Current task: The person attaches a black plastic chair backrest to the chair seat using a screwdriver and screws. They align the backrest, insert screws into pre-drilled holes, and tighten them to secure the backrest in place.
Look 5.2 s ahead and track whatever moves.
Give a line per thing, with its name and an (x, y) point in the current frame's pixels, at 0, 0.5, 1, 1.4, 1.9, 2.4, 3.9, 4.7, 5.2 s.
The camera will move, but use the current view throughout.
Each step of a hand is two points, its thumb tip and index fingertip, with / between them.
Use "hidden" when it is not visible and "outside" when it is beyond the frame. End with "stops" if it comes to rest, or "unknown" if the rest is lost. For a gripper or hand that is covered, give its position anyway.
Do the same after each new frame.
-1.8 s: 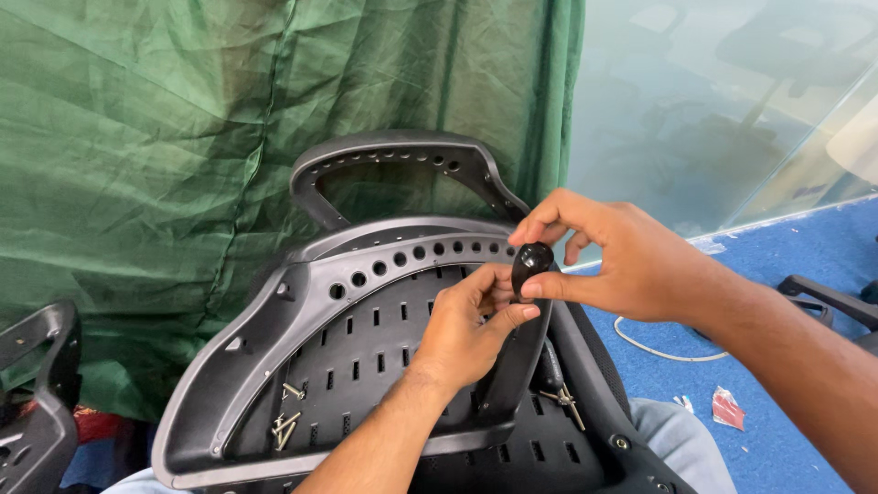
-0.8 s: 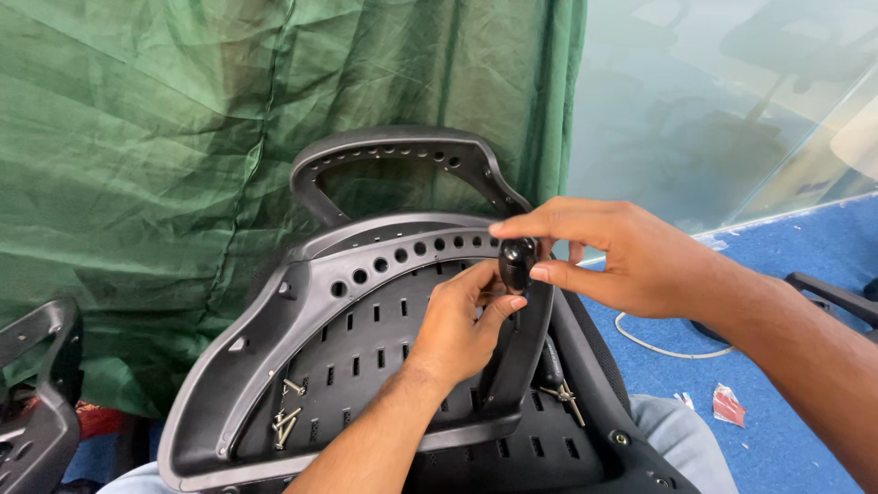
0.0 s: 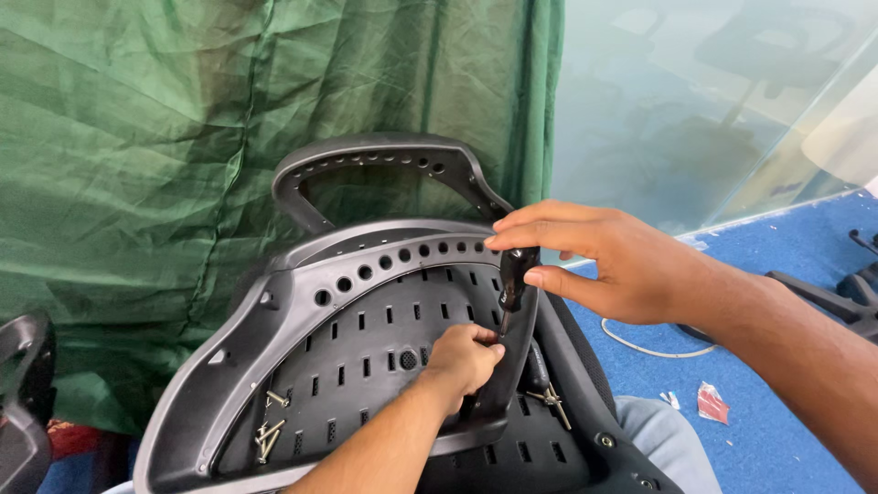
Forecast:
black-handled screwdriver: (514, 279) (506, 274) (497, 288) (493, 287) (503, 285) (489, 285) (483, 294) stops
right hand: (532, 278)/(492, 244) (513, 281)/(493, 235) (489, 276)/(482, 248) (513, 297)/(488, 259) (501, 272)/(532, 227) (522, 257)/(488, 258) (500, 294)/(477, 267) (521, 277)/(488, 266) (503, 300)/(507, 272)

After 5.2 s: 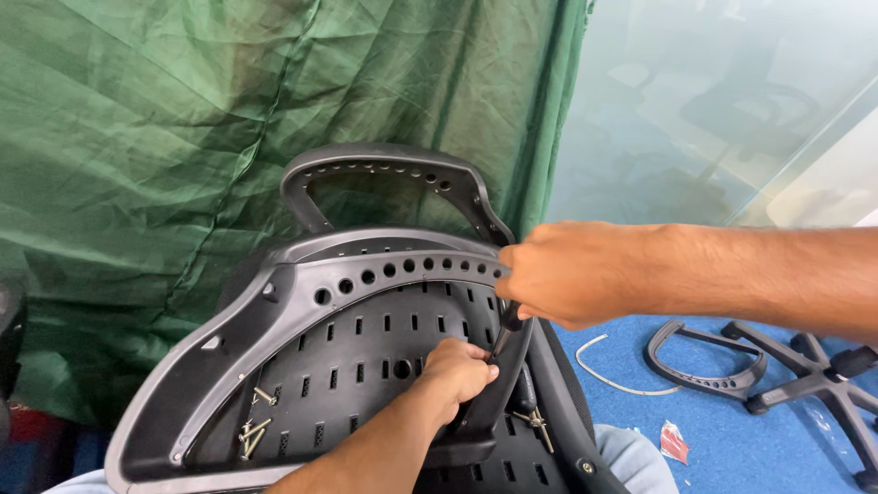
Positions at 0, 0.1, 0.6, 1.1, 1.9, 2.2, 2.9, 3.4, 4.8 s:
black-handled screwdriver: (512, 316) (514, 317) (524, 311) (512, 319) (526, 325) (527, 316) (510, 292) (513, 292) (523, 282)
left hand: (494, 372)/(490, 359) (495, 372)/(491, 363) (491, 369)/(488, 355) (494, 371)/(489, 353) (486, 378)/(485, 358) (490, 374)/(485, 357) (535, 319)/(526, 293) (526, 326)/(526, 283) (529, 322)/(518, 300)
right hand: (527, 322)/(531, 295) (520, 323)/(533, 298) (551, 319)/(516, 287) (557, 295)/(515, 300) (533, 328)/(537, 299) (522, 311)/(532, 279) (501, 285)/(528, 274) (525, 306)/(504, 287) (518, 305)/(520, 279)

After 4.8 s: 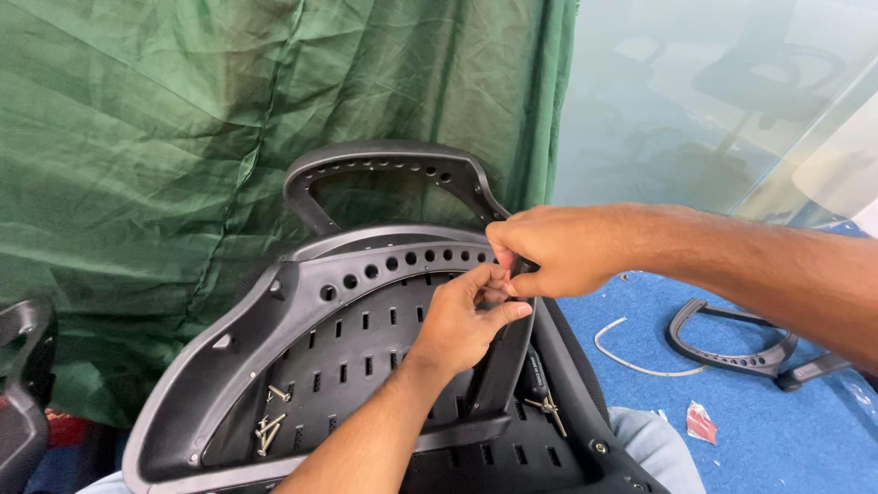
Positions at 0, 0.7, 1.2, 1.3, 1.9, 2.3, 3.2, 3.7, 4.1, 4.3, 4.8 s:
left hand: (527, 310)/(515, 289) (523, 306)/(510, 294) (522, 303)/(520, 275) (529, 312)/(520, 283) (525, 312)/(503, 304) (521, 304)/(521, 291) (522, 309)/(525, 287) (515, 304)/(517, 287) (521, 310)/(522, 289) (515, 303)/(513, 267) (529, 314)/(523, 286)
right hand: (513, 294)/(515, 267) (514, 301)/(501, 270) (509, 283)/(546, 272) (509, 281)/(546, 271) (512, 301)/(517, 281) (501, 283)/(520, 261) (503, 295)/(516, 269) (486, 278)/(544, 274) (494, 300)/(504, 258) (504, 292)/(508, 263) (479, 282)/(509, 259)

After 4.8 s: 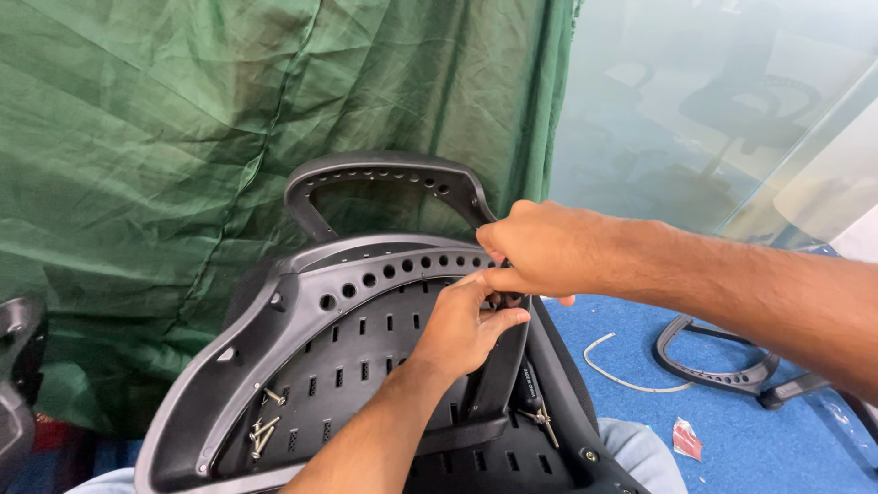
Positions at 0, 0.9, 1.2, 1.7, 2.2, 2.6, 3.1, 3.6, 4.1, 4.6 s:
black-handled screwdriver: (508, 285) (507, 286) (506, 288) (501, 277) (497, 272) (506, 267) (502, 271) (514, 267) stops
left hand: (526, 315)/(521, 288) (512, 303)/(520, 284) (529, 314)/(518, 292) (515, 310)/(509, 289) (515, 311)/(503, 281) (512, 305)/(504, 280) (526, 300)/(510, 274) (521, 298)/(508, 267) (523, 304)/(515, 264) (527, 305)/(515, 277)
right hand: (480, 282)/(509, 261) (501, 272)/(516, 264) (495, 272)/(515, 262) (505, 297)/(492, 269) (491, 283)/(519, 252) (490, 285)/(510, 253) (499, 284)/(511, 256) (483, 271)/(534, 246) (494, 288)/(519, 257) (490, 285)/(535, 252)

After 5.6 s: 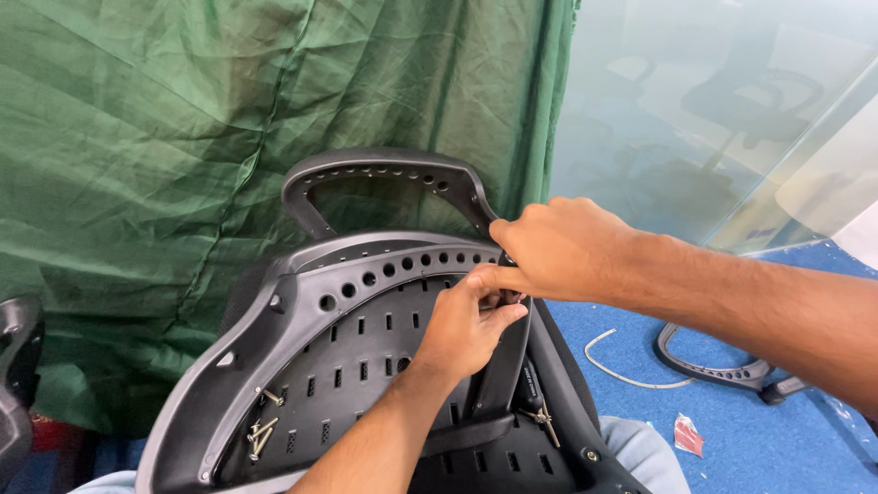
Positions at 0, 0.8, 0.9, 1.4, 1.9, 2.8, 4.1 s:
right hand: (479, 283)/(528, 251) (491, 300)/(502, 267) (489, 301)/(502, 268) (482, 300)/(500, 263) (476, 292)/(529, 260) (483, 294)/(525, 256) (490, 288)/(522, 249)

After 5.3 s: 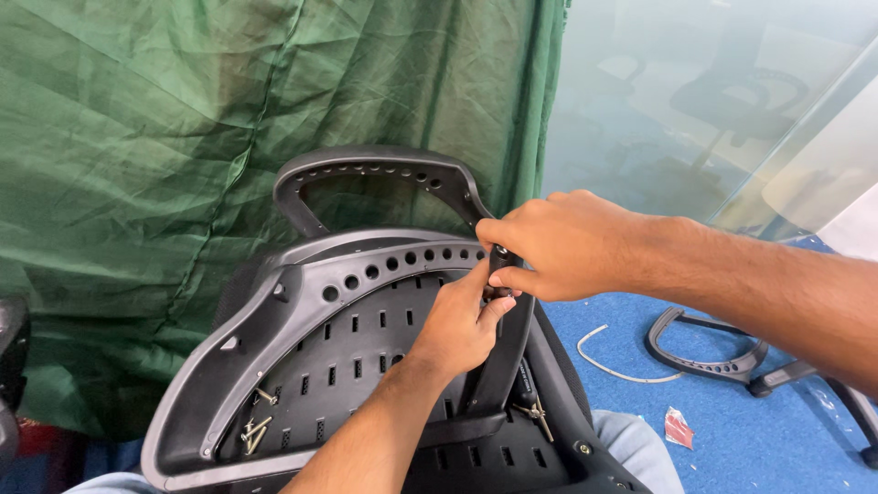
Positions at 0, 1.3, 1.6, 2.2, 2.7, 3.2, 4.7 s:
right hand: (502, 284)/(502, 254) (477, 275)/(507, 239) (484, 269)/(515, 235) (498, 267)/(503, 232) (489, 265)/(513, 228) (490, 272)/(489, 246) (481, 286)/(496, 247)

